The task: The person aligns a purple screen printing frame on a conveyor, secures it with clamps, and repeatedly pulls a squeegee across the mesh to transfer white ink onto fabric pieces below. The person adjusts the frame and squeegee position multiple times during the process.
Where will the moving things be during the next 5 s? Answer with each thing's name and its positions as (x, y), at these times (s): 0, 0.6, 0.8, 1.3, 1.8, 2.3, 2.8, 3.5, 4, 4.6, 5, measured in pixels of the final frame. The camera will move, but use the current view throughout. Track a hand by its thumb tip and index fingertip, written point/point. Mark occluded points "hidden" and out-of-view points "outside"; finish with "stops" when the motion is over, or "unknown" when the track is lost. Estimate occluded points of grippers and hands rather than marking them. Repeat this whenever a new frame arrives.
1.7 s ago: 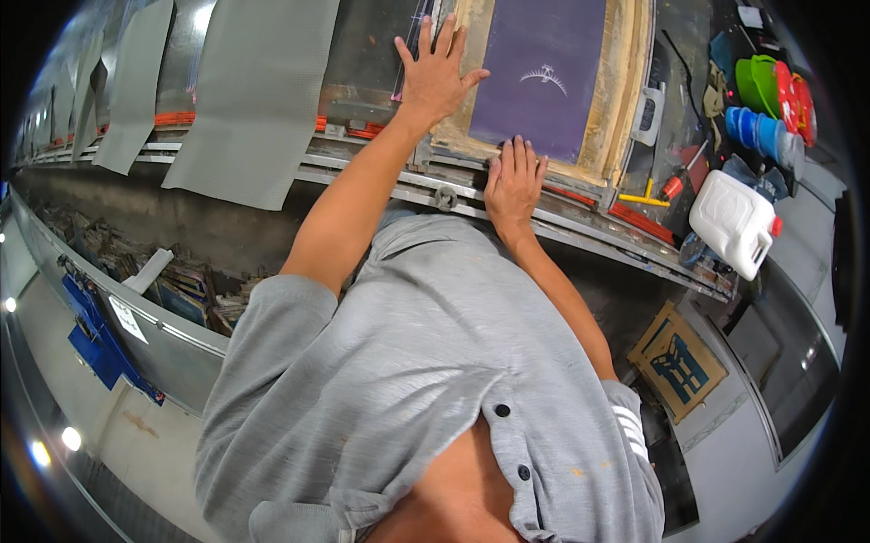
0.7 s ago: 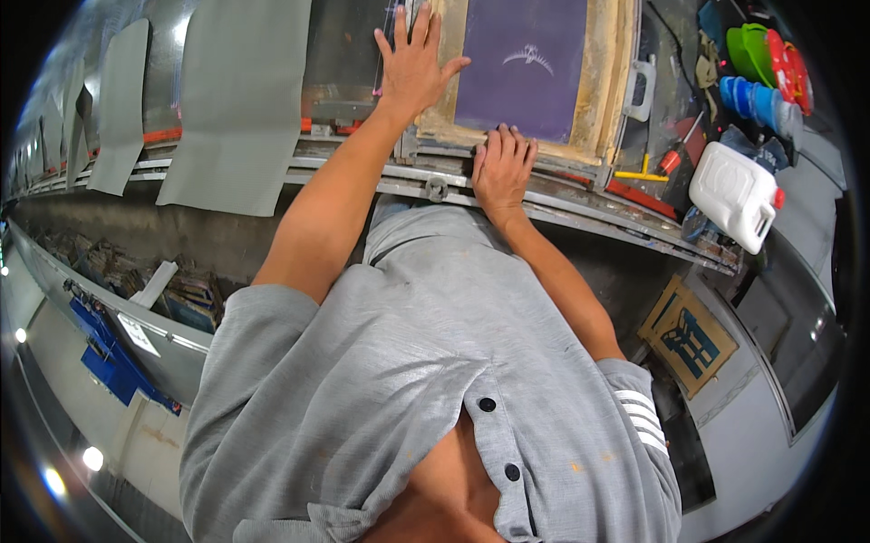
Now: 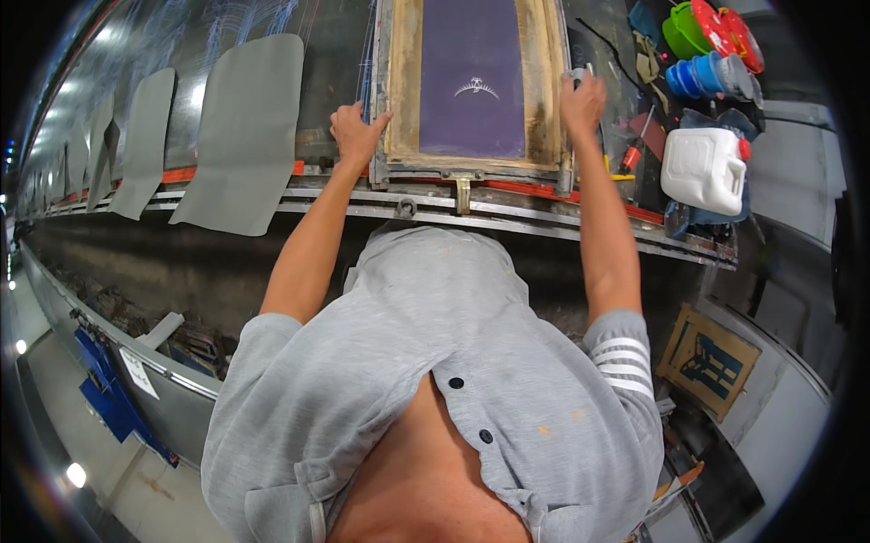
wooden screen printing frame with purple mesh: (472, 48) (468, 62) (453, 61) (448, 62) (451, 74) (450, 72) (449, 72) (449, 74) (451, 77) (450, 65) (453, 50)
left hand: (388, 113)/(358, 104) (378, 123)/(360, 101) (365, 122)/(346, 101) (366, 126)/(344, 107) (387, 130)/(367, 109) (489, 162)/(466, 122) (488, 166)/(464, 122) (481, 180)/(459, 130) (482, 178)/(458, 129) (484, 133)/(448, 99) (497, 38)/(470, 8)
right hand: (558, 78)/(576, 72) (577, 78)/(579, 84) (568, 74)/(570, 80) (557, 75)/(560, 81) (559, 87)/(558, 89) (562, 91)/(561, 92) (562, 89)/(563, 93) (562, 88)/(564, 94) (566, 92)/(567, 96) (563, 98)/(563, 101) (564, 105)/(563, 108)

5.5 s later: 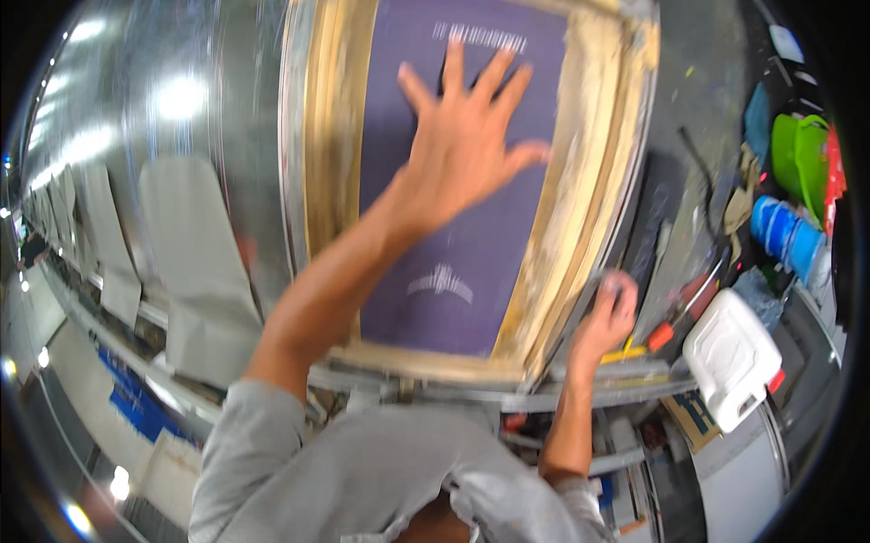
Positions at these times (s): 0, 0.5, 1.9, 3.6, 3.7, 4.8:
wooden screen printing frame with purple mesh: (459, 183) (457, 208) (362, 369) (452, 206) stops
T-handle socket wrench with yellow grip: (652, 278) (652, 278) (444, 489) (659, 211) (659, 209) (654, 224)
left hand: (547, 152)/(524, 66) (503, 160)/(499, 86) (309, 347)/(307, 310) (333, 278)/(305, 253) (334, 278)/(305, 253) unknown
right hand: (613, 280)/(611, 276) (622, 265)/(619, 261) (463, 534)/(436, 509) (630, 245)/(626, 242) (629, 244)/(627, 242) (625, 253)/(624, 250)

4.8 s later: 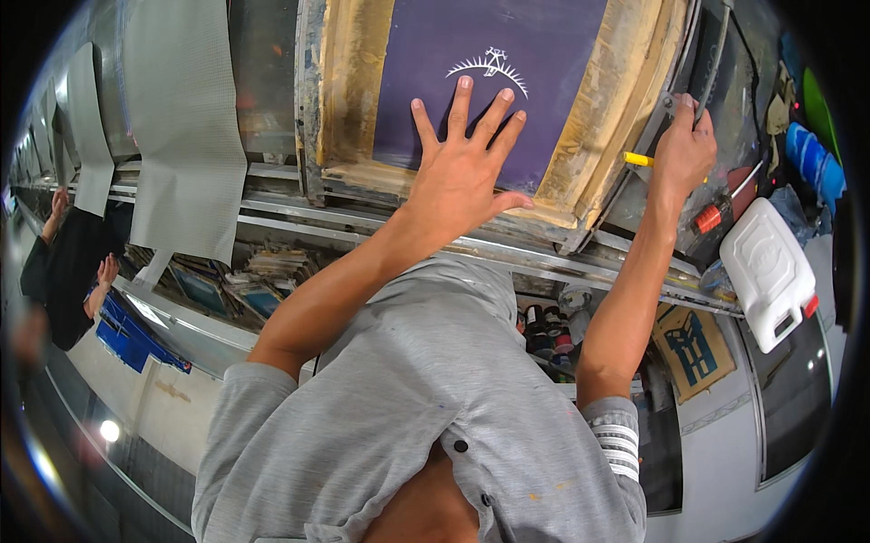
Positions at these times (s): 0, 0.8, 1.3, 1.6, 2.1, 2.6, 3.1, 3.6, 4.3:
wooden screen printing frame with purple mesh: (496, 27) (494, 28) (496, 22) (497, 26) (497, 30) (498, 28) outside outside outside
T-handle socket wrench with yellow grip: (712, 79) (710, 79) (711, 80) (712, 81) (713, 85) (714, 84) (697, 85) (699, 94) (704, 122)
right hand: (688, 97)/(681, 103) (688, 96)/(682, 101) (689, 98)/(683, 104) (690, 99)/(686, 108) (692, 101)/(688, 109) (693, 100)/(690, 107) (677, 114)/(668, 128) (676, 128)/(668, 133) (679, 146)/(666, 151)

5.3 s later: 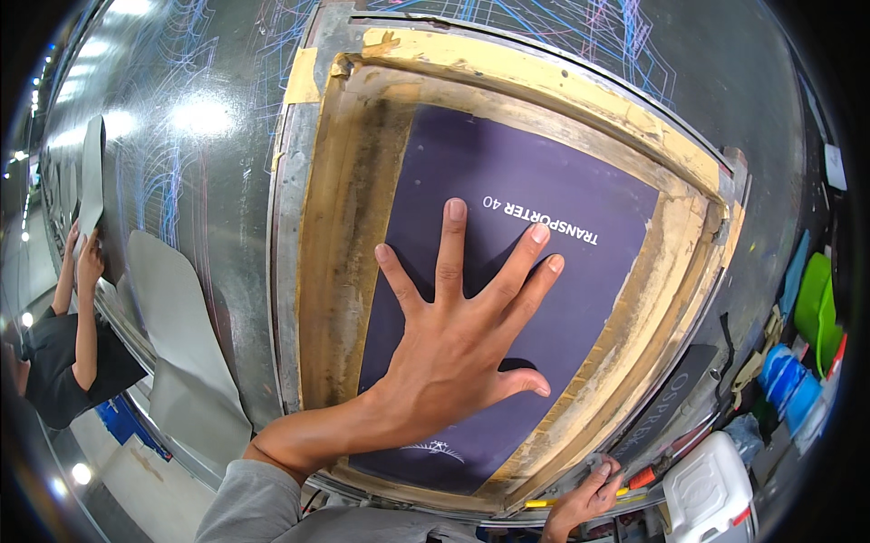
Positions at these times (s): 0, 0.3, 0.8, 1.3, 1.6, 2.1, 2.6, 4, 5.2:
wooden screen printing frame with purple mesh: (496, 312) (500, 314) (481, 315) (488, 325) (472, 325) (449, 435) (375, 506) (462, 390) (463, 368)
T-handle socket wrench with yellow grip: (639, 441) (641, 443) (664, 454) (644, 425) (652, 400) outside outside (673, 405) (671, 419)
right hand: (608, 465)/(598, 461) (609, 467)/(600, 461) (605, 467)/(599, 462) (606, 456)/(601, 449) (614, 433)/(615, 418) outside outside (633, 420)/(635, 407) (632, 433)/(639, 417)

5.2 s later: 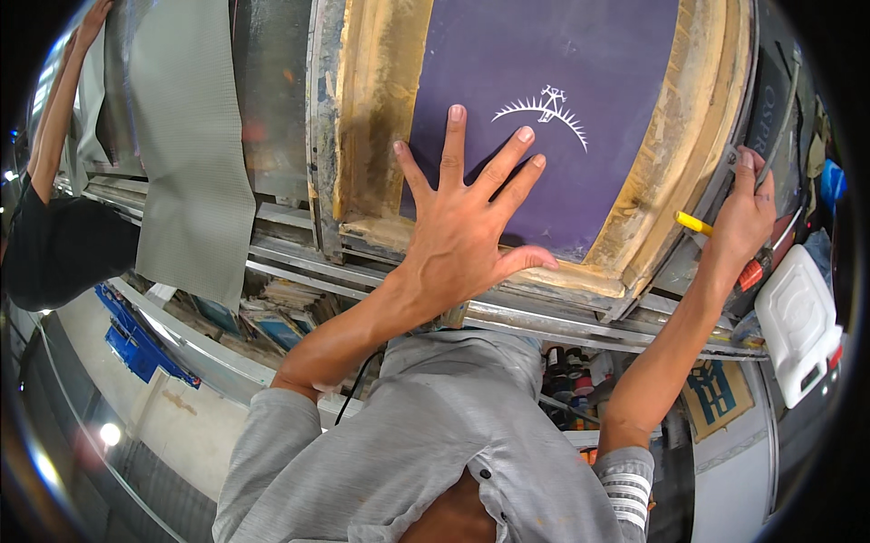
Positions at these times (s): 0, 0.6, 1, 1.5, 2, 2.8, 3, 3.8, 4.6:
left hand: (547, 269)/(531, 164) (542, 256)/(525, 145) (579, 295)/(566, 175) (579, 283)/(573, 172) (578, 280)/(575, 171) unknown

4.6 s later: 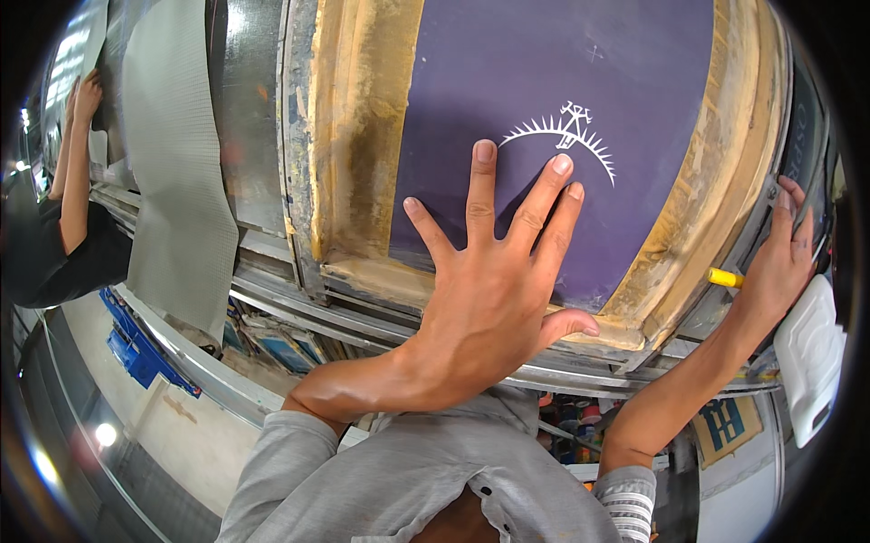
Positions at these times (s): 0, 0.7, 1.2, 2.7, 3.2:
wooden screen printing frame with purple mesh: (571, 54) outside outside outside (577, 72)
T-handle socket wrench with yellow grip: (813, 183) (785, 172) (787, 216) (793, 245) (815, 175)
left hand: (582, 327)/(563, 194) (683, 24)/outside (696, 18)/outside unknown
right hand: (786, 193)/(782, 181) (756, 227)/(754, 216) (753, 249)/(743, 241) (757, 255)/(753, 241) (776, 214)/(769, 200)

